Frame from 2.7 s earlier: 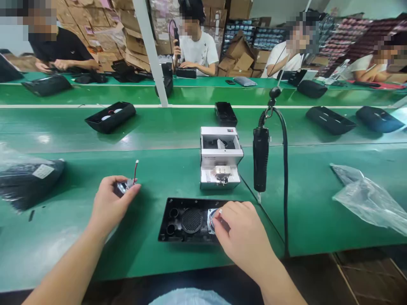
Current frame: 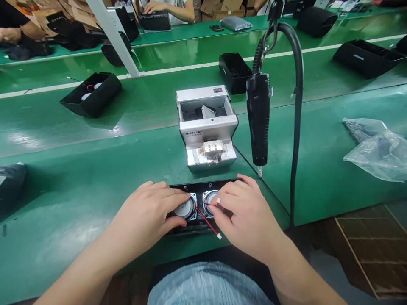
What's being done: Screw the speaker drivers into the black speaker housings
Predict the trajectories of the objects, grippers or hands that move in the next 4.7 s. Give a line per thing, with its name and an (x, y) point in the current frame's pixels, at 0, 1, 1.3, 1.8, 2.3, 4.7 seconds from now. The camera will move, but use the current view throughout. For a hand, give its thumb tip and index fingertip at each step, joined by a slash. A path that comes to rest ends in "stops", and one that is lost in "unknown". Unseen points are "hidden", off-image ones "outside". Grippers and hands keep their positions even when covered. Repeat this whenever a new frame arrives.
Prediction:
round speaker driver with red wire: (213, 202) (201, 202) stops
black speaker housing: (198, 208) (202, 207) (203, 208) (202, 209) (209, 209) (209, 209)
left hand: (181, 217)/(189, 200) (174, 211)/(187, 201) (177, 211)/(187, 205) (179, 209)/(187, 206) (174, 231)/(178, 189) (213, 201)/(212, 204)
right hand: (215, 202)/(214, 211) (249, 143)/(269, 117) (249, 127)/(255, 119) unknown

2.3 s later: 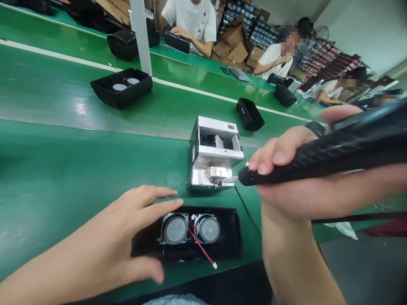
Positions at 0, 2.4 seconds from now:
left hand: (163, 254)/(181, 207) (205, 223)/(203, 227)

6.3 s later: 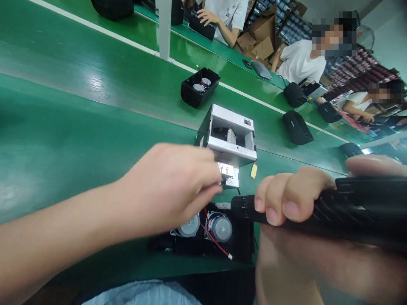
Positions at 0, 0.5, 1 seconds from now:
left hand: (215, 177)/(210, 180) (179, 207)/(187, 216) (182, 200)/(192, 207)

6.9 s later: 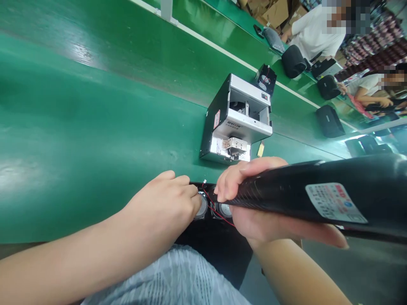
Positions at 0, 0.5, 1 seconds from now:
black electric screwdriver: (315, 193) (327, 194) outside
left hand: (184, 211)/(189, 214) (187, 208)/(192, 211) (184, 212)/(202, 201)

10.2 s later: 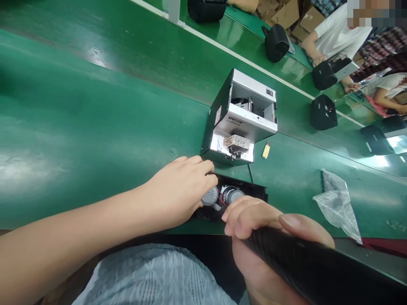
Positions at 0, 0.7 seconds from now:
black electric screwdriver: (312, 264) outside
left hand: (199, 197)/(206, 191) (178, 219)/(200, 158)

